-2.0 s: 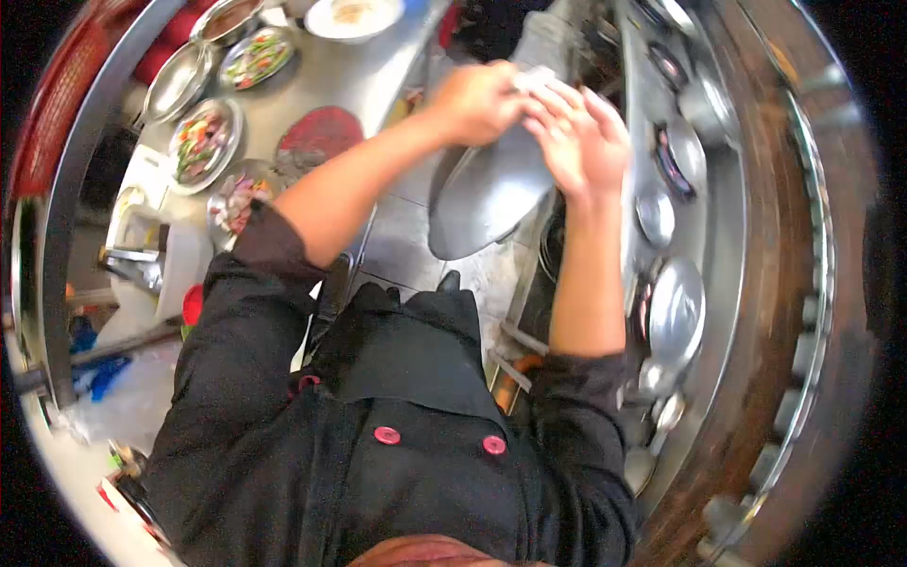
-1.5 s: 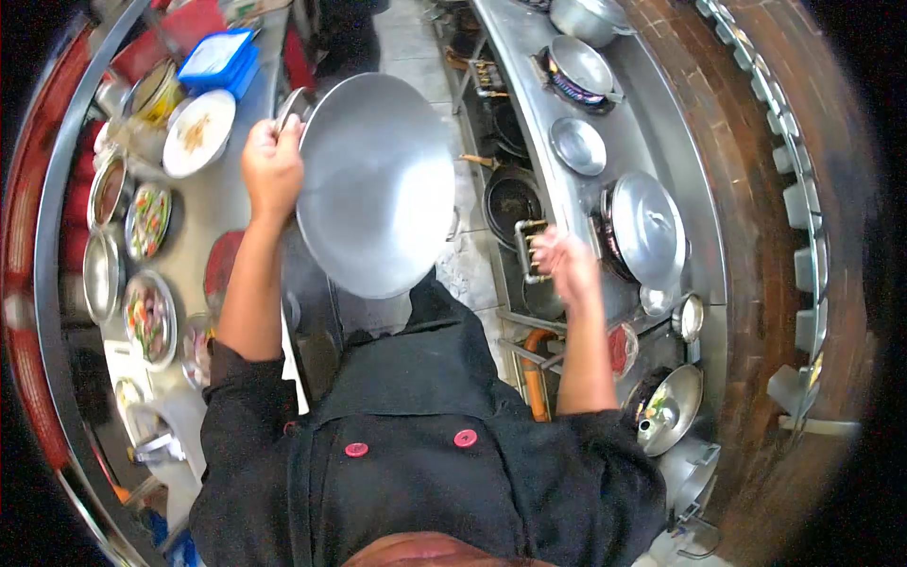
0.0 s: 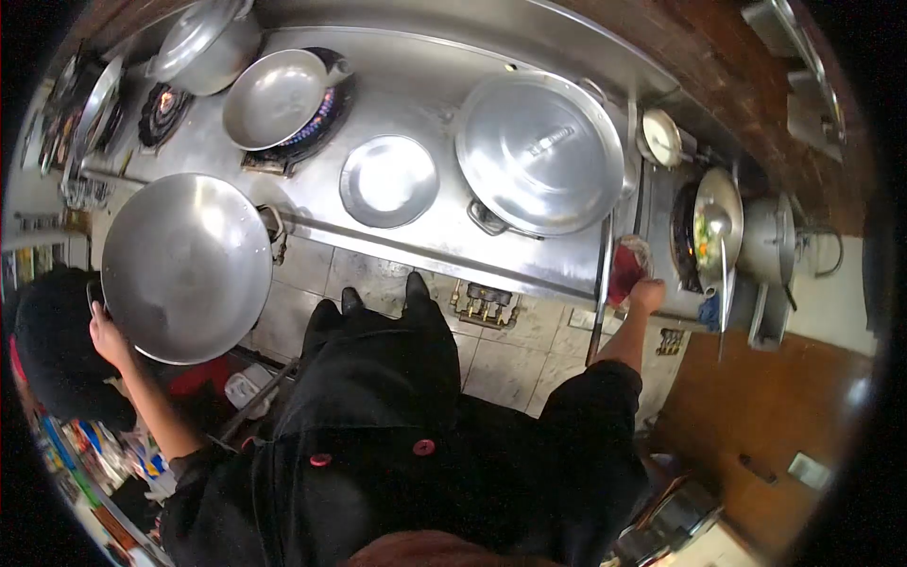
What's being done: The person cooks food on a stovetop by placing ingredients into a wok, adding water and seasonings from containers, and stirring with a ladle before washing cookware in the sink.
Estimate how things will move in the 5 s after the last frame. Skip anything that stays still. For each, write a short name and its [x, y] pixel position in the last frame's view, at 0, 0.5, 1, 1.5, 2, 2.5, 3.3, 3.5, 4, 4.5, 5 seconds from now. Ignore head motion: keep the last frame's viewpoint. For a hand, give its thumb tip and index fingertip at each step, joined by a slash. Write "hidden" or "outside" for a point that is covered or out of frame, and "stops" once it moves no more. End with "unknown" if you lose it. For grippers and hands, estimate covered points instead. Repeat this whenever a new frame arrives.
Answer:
large two-handled steel wok: [187, 268] [181, 287] [167, 300] [129, 288] [127, 284] [144, 310] [151, 310] [150, 308] [186, 327] [208, 306] [171, 270]
small single-handled wok: [275, 99] [275, 99] [275, 99] [275, 99] [275, 99] [275, 99] [275, 86] [282, 77] [289, 100] [216, 159] [171, 125]
red and grey pot holder: [626, 269] [672, 269] [377, 74] [320, 85] [287, 138] [293, 120] [283, 131] [291, 149] [308, 151] [219, 183] [171, 131]
left hand: [94, 298]/[103, 303] [106, 313]/[117, 321] [103, 339]/[117, 344] [91, 323]/[98, 330] [89, 328]/[96, 330] [103, 351]/[112, 354] [109, 349]/[117, 353] [108, 348]/[114, 346] [134, 358]/[142, 363] [162, 349]/[164, 350] [128, 309]/[135, 313]
right hand: [641, 271]/[648, 274] [682, 258]/[681, 249] [448, 42]/[420, 49] [341, 62]/[346, 69] [333, 85]/[314, 108] [286, 76]/[303, 75] [274, 121]/[300, 85] [280, 144]/[301, 111] [300, 167]/[303, 163] [198, 202]/[196, 191] [160, 135]/[162, 120]

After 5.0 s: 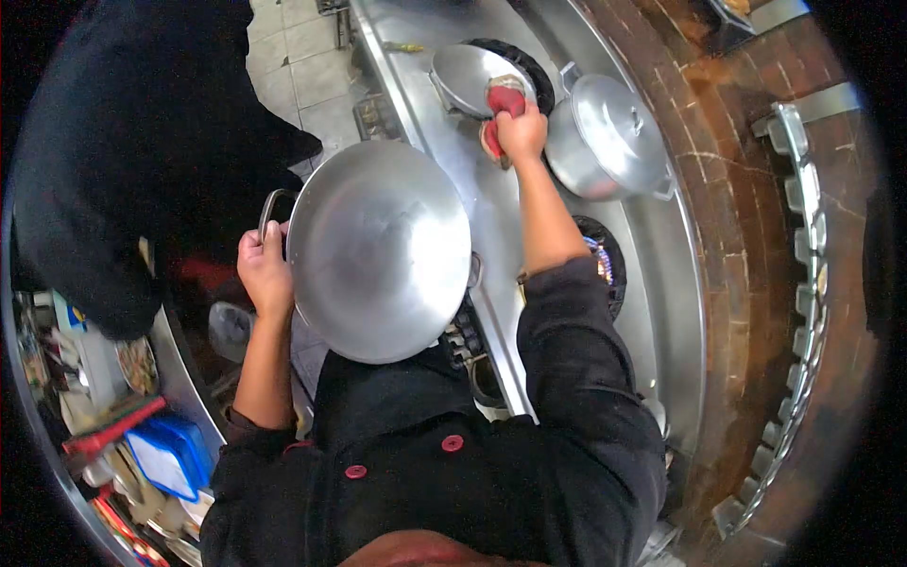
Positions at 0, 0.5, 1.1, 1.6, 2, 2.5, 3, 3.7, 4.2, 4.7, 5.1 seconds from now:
large two-handled steel wok: [378, 251] [492, 257] [589, 282] [599, 301] stops
small single-handled wok: [479, 79] [515, 103] stops
red and grey pot holder: [502, 111] [586, 244] [570, 407] [562, 420] stops
round steel plate: [204, 563] [204, 563] [204, 563] [204, 563] [204, 563] [204, 563] [204, 563] outside outside [543, 404] [616, 300]
chopped mixed vegetables: [205, 562] [205, 562] [205, 562] [205, 562] [205, 562] [205, 562] [205, 562] outside outside [541, 406] [595, 306]
left hand: [277, 216]/[280, 230] [433, 175]/[428, 190] [546, 236]/[543, 243] [468, 347]/[467, 330] [495, 400]/[501, 385] [404, 561]/[399, 558] [248, 554]/[246, 553] outside outside [397, 541]/[392, 530] [398, 500]/[395, 492]
right hand: [509, 112]/[523, 101] [611, 248]/[628, 234] [576, 425]/[596, 426] [518, 492]/[525, 486] [501, 515]/[505, 510] [480, 500]/[475, 492] [442, 523]/[440, 515] [384, 557]/[381, 548] outside [569, 458]/[564, 450] [631, 334]/[635, 325]

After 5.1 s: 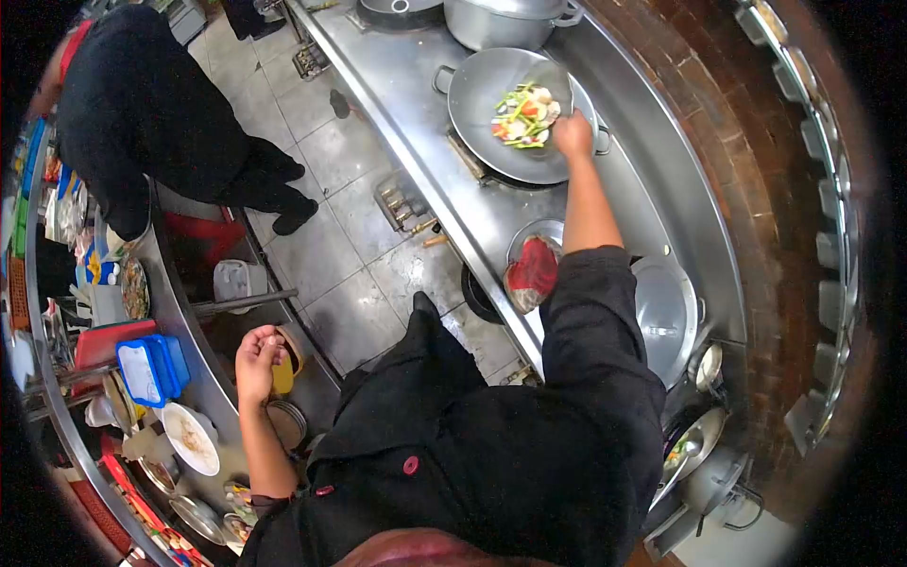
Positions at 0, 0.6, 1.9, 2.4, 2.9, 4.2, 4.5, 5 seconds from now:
round steel plate: [546, 102] [569, 241] [571, 228] [571, 228] [547, 261] [502, 490] [488, 483] [448, 450]
translucent plastic container: [805, 421] [805, 421] [806, 401] [777, 526] [737, 501] [710, 449] [710, 453] [738, 489]
left hand: [273, 334]/[273, 327] [388, 325]/[385, 315] [449, 448]/[442, 441] [565, 375]/[553, 369] [580, 262]/[569, 255] [505, 511]/[496, 504] [491, 506]/[481, 500] [455, 478]/[439, 471]
right hand: [564, 117]/[571, 111] [580, 266]/[575, 260] [832, 415]/[833, 414] unknown

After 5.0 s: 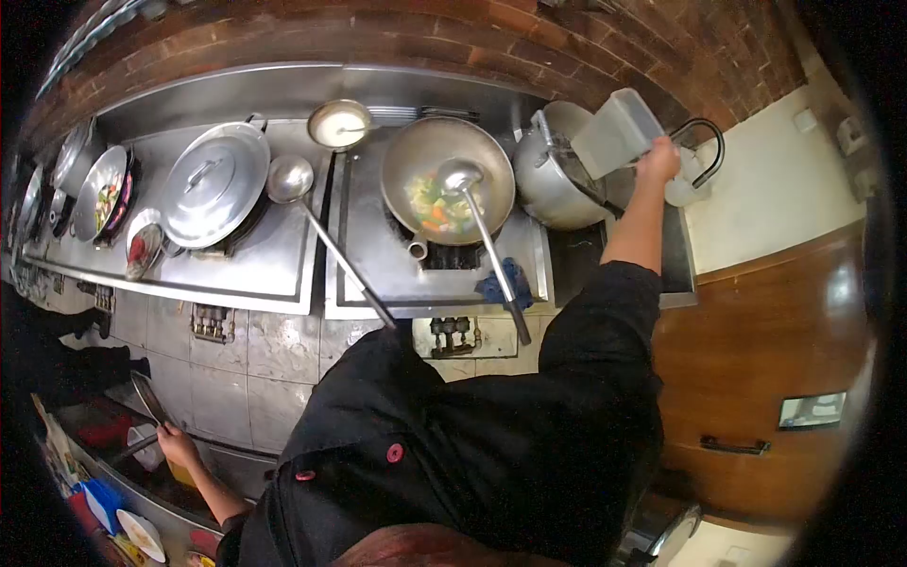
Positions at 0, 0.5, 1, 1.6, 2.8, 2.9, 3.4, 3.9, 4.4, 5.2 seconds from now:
round steel plate: [149, 400] [132, 409] [99, 335] [74, 289] [86, 247] stops
translucent plastic container: [618, 133] [378, 99] [113, 163] [114, 191] [94, 173] [85, 185] [69, 247] [80, 255] [87, 270] [92, 269]
left hand: [165, 419]/[162, 423] [141, 437]/[139, 436] [98, 372]/[95, 371] [69, 304]/[67, 299] unknown
right hand: [654, 136]/[656, 137] [452, 21]/[458, 22] [114, 117]/[116, 106] [101, 164]/[108, 160] [85, 163]/[92, 159] [80, 161]/[88, 158] [67, 235]/[73, 229] [80, 246]/[85, 239] [88, 261]/[94, 253] [89, 268]/[94, 259]

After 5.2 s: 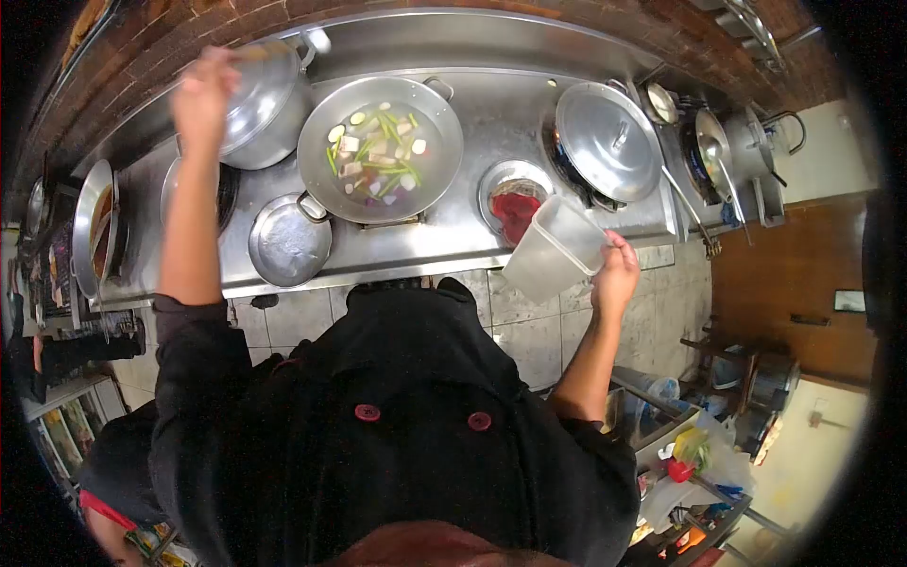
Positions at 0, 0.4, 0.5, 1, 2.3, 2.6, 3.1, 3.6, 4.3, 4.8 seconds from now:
translucent plastic container: [556, 248] [570, 260] [569, 268] [558, 277] [568, 289] [591, 249] [622, 234] [614, 246] [588, 259] [616, 263]
wooden-handled spoon: [276, 48] outside outside outside hidden hidden hidden hidden hidden hidden
small seasoning spoon: outside outside outside outside outside outside outside outside [387, 156] hidden
right hand: [605, 245]/[605, 232] [617, 257]/[617, 244] [618, 265]/[616, 253] [607, 273]/[605, 261] [619, 290]/[620, 273] [633, 250]/[633, 230] [650, 225]/[648, 209] [643, 235]/[640, 219] [625, 248]/[621, 230] [655, 261]/[653, 239]

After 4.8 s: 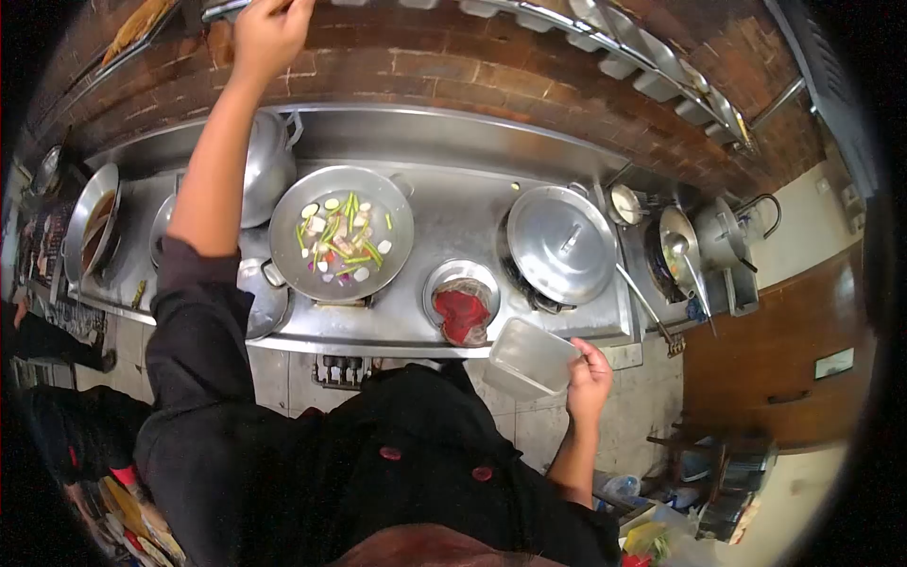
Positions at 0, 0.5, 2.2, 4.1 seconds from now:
translucent plastic container: [531, 360] [586, 344] hidden hidden
left hand: outside [502, 2]/outside unknown
right hand: [574, 359]/[573, 338] [622, 344]/[621, 325] unknown

